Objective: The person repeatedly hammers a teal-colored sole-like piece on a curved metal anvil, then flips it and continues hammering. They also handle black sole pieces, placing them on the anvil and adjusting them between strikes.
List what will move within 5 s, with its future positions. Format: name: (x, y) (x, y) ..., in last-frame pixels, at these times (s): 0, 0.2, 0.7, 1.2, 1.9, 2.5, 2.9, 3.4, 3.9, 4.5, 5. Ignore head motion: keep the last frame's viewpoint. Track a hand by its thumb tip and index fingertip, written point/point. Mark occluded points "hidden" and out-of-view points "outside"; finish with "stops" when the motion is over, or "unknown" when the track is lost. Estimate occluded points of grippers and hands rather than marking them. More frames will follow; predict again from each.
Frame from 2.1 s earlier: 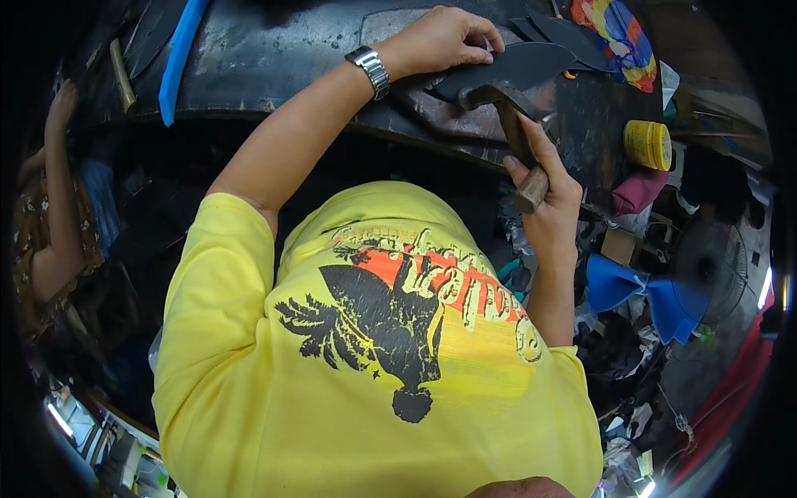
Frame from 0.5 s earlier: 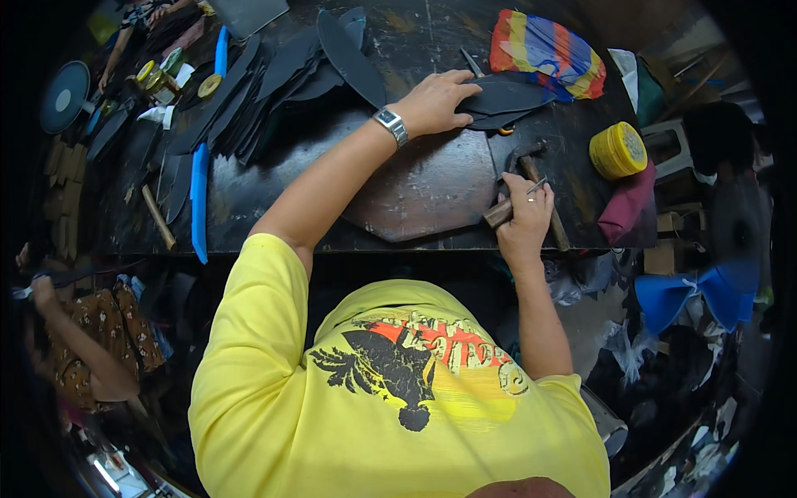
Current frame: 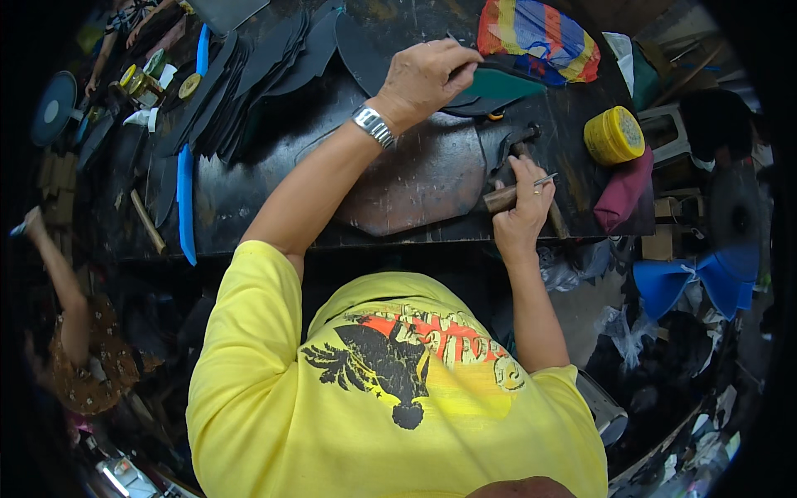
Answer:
claw hammer with wooden handle: (528, 162) (521, 165) (504, 173) (485, 185) (467, 197) (463, 196) (463, 195) (480, 180) (458, 196) (469, 183) (460, 189)
wooden-handled awl: (504, 197) (536, 202) (525, 236) (506, 237) (490, 251) (487, 250) (488, 249) (510, 249) (485, 248) (494, 247) (489, 238)
teal and black sole-shaped piece: (491, 87) (479, 158) (438, 199) (436, 207) (429, 211) (424, 212) stops
left hand: (470, 74)/(472, 65) (433, 124)/(436, 117) (413, 183)/(412, 173) (419, 203)/(422, 190) (414, 215)/(414, 201) (409, 207)/(412, 195) (410, 204)/(412, 192) (405, 207)/(406, 198) (407, 202)/(409, 190) (405, 208)/(404, 197) (408, 201)/(405, 190)
right hand: (505, 185)/(512, 161) (528, 193)/(532, 162) (502, 216)/(511, 181) (484, 225)/(491, 192) (470, 237)/(476, 208) (471, 235)/(477, 204) (468, 233)/(477, 204) (475, 229)/(485, 198) (468, 235)/(478, 210) (467, 228)/(472, 196) (465, 227)/(473, 206)

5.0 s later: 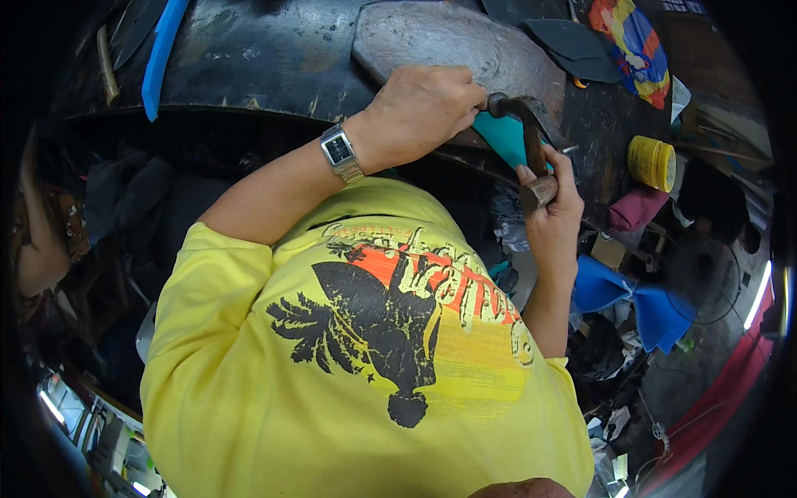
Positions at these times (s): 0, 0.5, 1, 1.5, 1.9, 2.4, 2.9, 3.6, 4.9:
claw hammer with wooden handle: (532, 132) (589, 128) (547, 130) (526, 128) (534, 130) (529, 133) (553, 124) (531, 130) (532, 133)
wooden-handled awl: (538, 193) (580, 215) (543, 198) (535, 190) (540, 191) (538, 194) (554, 204) (528, 186) (542, 191)
teal and black sole-shaped piece: (506, 138) (517, 147) (509, 143) (502, 146) (507, 150) (505, 152) (499, 194) (499, 194) (518, 132)
left hand: (472, 116)/(475, 102) (471, 116)/(468, 104) (472, 115)/(470, 104) (465, 111)/(461, 100) (471, 110)/(470, 99) (465, 116)/(470, 104) (459, 121)/(459, 113) (455, 218)/(449, 198) (456, 108)/(454, 94)
right hand: (517, 170)/(534, 155) (545, 169)/(568, 154) (522, 170)/(541, 153) (513, 166)/(529, 151) (524, 167)/(542, 149) (516, 170)/(535, 162) (521, 172)/(541, 153) (507, 158)/(524, 146) (519, 167)/(529, 159)

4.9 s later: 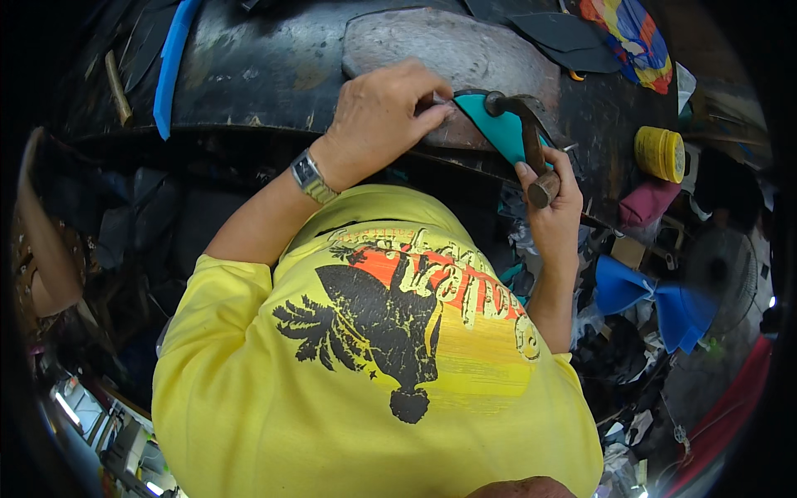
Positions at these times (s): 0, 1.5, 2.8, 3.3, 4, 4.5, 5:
claw hammer with wooden handle: (529, 131) (673, 148) (548, 125) (537, 140) (551, 106) (588, 139) (588, 155)
wooden-handled awl: (544, 189) (654, 230) (562, 188) (553, 220) (561, 154) (603, 163) (589, 125)
teal and black sole-shaped piece: (501, 128) (522, 145) (508, 56) (506, 57) (507, 58) (509, 58) (507, 48)
left hand: (448, 111)/(445, 98) (513, 168)/(535, 139) (490, 64)/(483, 40) (487, 68)/(476, 50) (488, 68)/(485, 42) (487, 66)/(485, 40) (484, 52)/(482, 28)
right hand: (518, 166)/(530, 157) (633, 171)/(646, 155) (531, 164)/(545, 151) (521, 195)/(540, 177) (539, 140)/(554, 134) (599, 145)/(611, 139) (584, 91)/(564, 76)

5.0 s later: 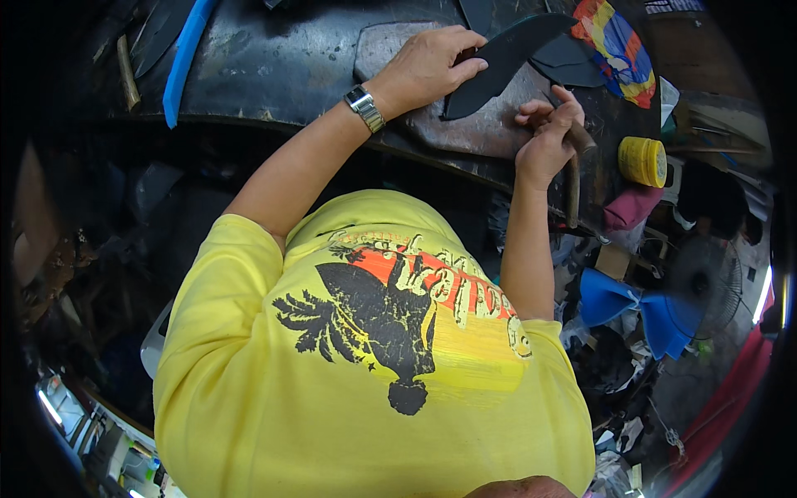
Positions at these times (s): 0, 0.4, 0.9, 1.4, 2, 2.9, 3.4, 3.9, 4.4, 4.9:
wooden-handled awl: (575, 133) (534, 133) (526, 135) (523, 136) (523, 139) (547, 156) (552, 136) (536, 134) (527, 136) (564, 142)
teal and black sole-shaped piece: (503, 62) (503, 60) (492, 9) outside outside outside hidden hidden hidden hidden
teal and black sole-shaped piece: (563, 52) (563, 52) (563, 52) (563, 52) (563, 52) (557, 55) (492, 116) stops
left hand: (481, 66)/(481, 44) (479, 65)/(480, 46) (456, 6)/outside outside (500, 28)/(503, 20) (526, 43)/(526, 25) (474, 116)/(467, 94) (473, 115)/(475, 103) (469, 115)/(472, 104) (461, 120)/(472, 107)
right hand: (572, 102)/(554, 89) (513, 99)/(524, 91) (509, 102)/(519, 93) (505, 102)/(517, 93) (503, 104)/(517, 95) (529, 117)/(524, 104) (515, 98)/(521, 102) (499, 108)/(505, 111) (490, 108)/(499, 112) (532, 112)/(536, 104)

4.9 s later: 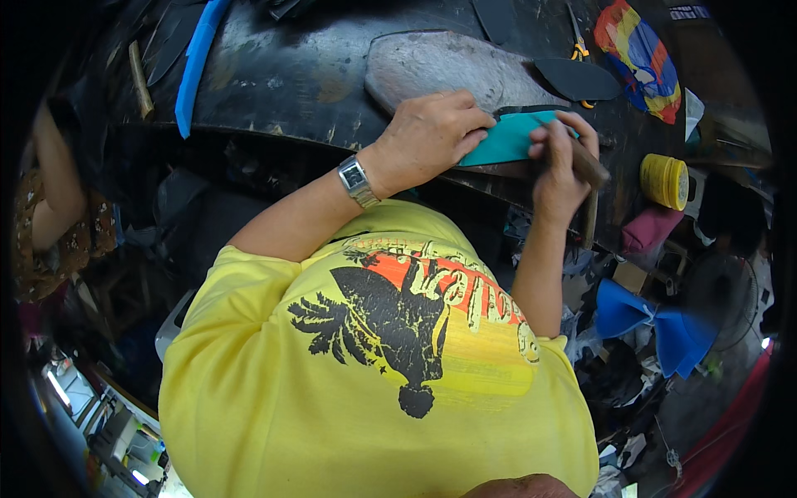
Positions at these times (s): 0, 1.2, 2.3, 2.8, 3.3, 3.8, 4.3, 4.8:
claw hammer with wooden handle: (594, 187) (556, 157) (553, 169) (554, 164) (553, 161) (555, 160) (552, 156) (589, 135)
wooden-handled awl: (583, 162) (572, 212) (566, 218) (569, 210) (568, 207) (573, 207) (564, 199) (598, 203)
teal and black sole-shaped piece: (506, 137) (515, 152) (513, 155) (514, 156) (520, 157) (526, 153) (517, 125) (519, 130)
left hand: (477, 135)/(488, 122) (489, 138)/(498, 127) (494, 133)/(503, 118) (504, 126)/(513, 117) (502, 135)/(503, 119) (496, 153)/(497, 125) (490, 114)/(492, 101) (488, 122)/(496, 109)
right hand: (551, 129)/(555, 120) (547, 180)/(558, 167) (540, 191)/(549, 184) (540, 184)/(548, 178) (539, 183)/(546, 177) (543, 180)/(549, 175) (537, 177)/(542, 174) (563, 160)/(573, 149)

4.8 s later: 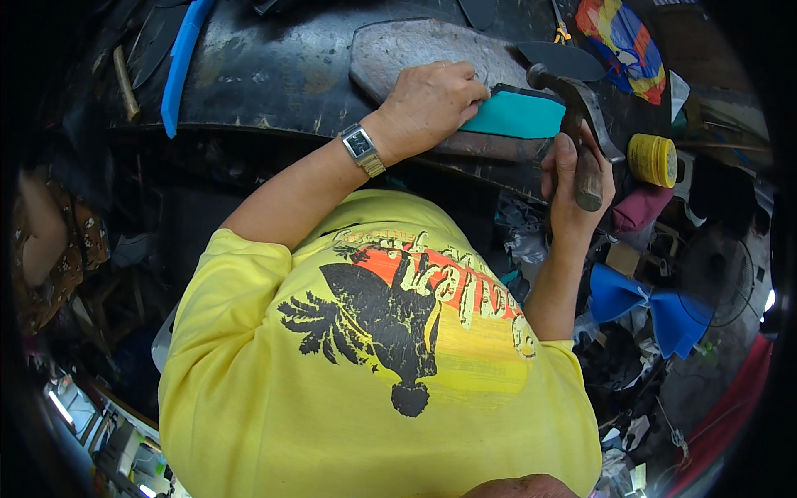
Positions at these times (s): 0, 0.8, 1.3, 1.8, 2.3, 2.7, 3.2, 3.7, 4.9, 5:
claw hammer with wooden handle: (575, 115) (533, 113) (558, 115) (529, 120) (529, 119) (553, 122) (573, 118) (526, 125) stops
wooden-handled awl: (588, 182) (537, 145) (562, 165) (533, 161) (536, 158) (558, 172) (580, 179) (535, 164) stops
teal and black sole-shaped piece: (506, 113) (503, 112) (502, 118) (500, 121) (500, 121) (503, 132) (507, 136) (499, 130) stops
left hand: (474, 107)/(481, 95) (469, 112)/(471, 98) (467, 113)/(474, 101) (470, 115)/(476, 103) (470, 120)/(466, 105) (471, 113)/(476, 103) (473, 114)/(475, 104) (462, 118)/(464, 105) (469, 119)/(467, 109) (466, 124)/(461, 110)
right hand: (551, 141)/(560, 129) (524, 136)/(534, 119) (535, 136)/(550, 120) (514, 142)/(526, 129) (514, 137)/(528, 126) (531, 141)/(546, 127) (546, 144)/(563, 131) (509, 143)/(524, 131) (502, 143)/(516, 130) (503, 145)/(517, 132)

